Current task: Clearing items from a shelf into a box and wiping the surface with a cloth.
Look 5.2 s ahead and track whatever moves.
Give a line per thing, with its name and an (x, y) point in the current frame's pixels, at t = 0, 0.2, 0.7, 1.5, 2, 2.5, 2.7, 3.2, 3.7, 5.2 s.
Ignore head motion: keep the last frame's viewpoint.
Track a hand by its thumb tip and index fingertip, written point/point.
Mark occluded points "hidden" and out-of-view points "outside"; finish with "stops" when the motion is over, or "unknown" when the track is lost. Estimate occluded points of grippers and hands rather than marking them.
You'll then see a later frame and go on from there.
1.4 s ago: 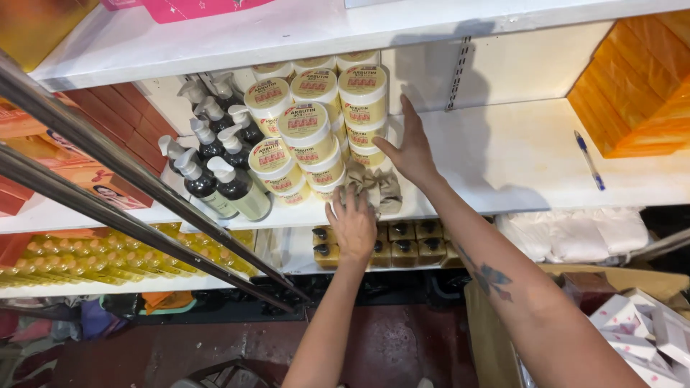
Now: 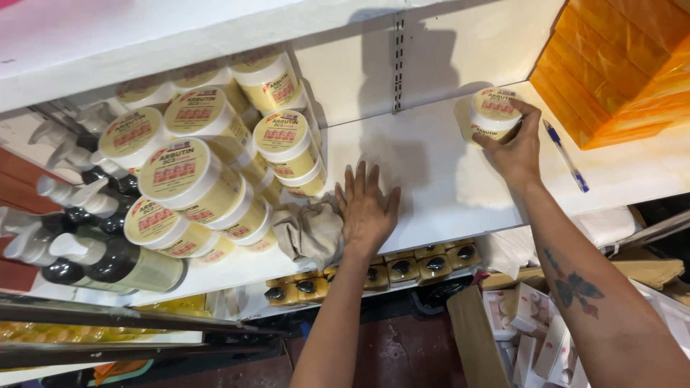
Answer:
yellow Arbutin cream jar: (495, 114) (495, 110) (498, 88) (500, 99) stops
yellow Arbutin cream jar: (287, 143) (287, 143) (287, 143) (298, 144) (526, 76) (530, 60) (530, 54) (534, 52) (538, 52) (478, 83)
yellow Arbutin cream jar: (304, 178) (304, 178) (304, 178) (301, 178) (333, 158) (354, 158) (368, 153) (380, 146) (456, 109) (443, 104)
left hand: (397, 191)/(373, 167) (393, 189)/(371, 164) (380, 185)/(361, 165) (343, 181)/(281, 188) (358, 167)/(300, 167) (385, 174)/(331, 154) (392, 175)/(343, 148) (405, 167)/(358, 141) (482, 128)/(435, 107) (339, 163)/(303, 145)
right hand: (474, 137)/(513, 104) (480, 130)/(516, 95) (487, 118)/(532, 70) (304, 175)/(316, 120) (499, 104)/(560, 65) (512, 83)/(569, 38) (519, 81)/(574, 31) (510, 86)/(577, 52) (523, 82)/(572, 53) (396, 147)/(428, 103)

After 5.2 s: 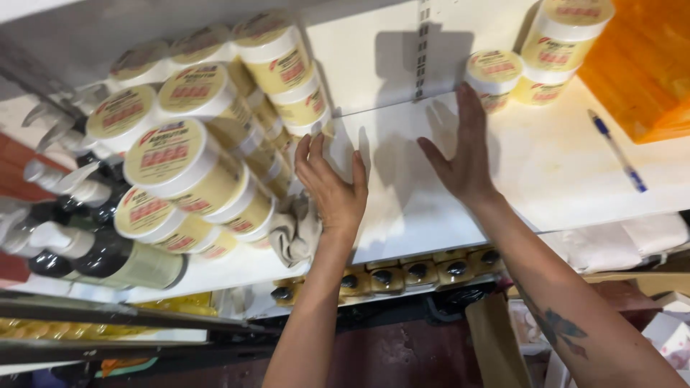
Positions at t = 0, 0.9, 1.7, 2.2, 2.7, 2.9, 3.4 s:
yellow Arbutin cream jar: (274, 52) (281, 101) (491, 85) (484, 76) (465, 69) stops
left hand: (357, 154)/(319, 133) (325, 134)/(285, 122) (342, 140)/(313, 121) (357, 152)/(338, 128) (436, 144)/(431, 115) (450, 133)/(440, 100) (456, 141)/(443, 103)
right hand: (421, 139)/(462, 89) (277, 89)/(290, 86) (479, 105)/(530, 74) (465, 90)/(521, 64) (458, 91)/(495, 67) (487, 87)/(524, 72) (507, 108)/(538, 83)

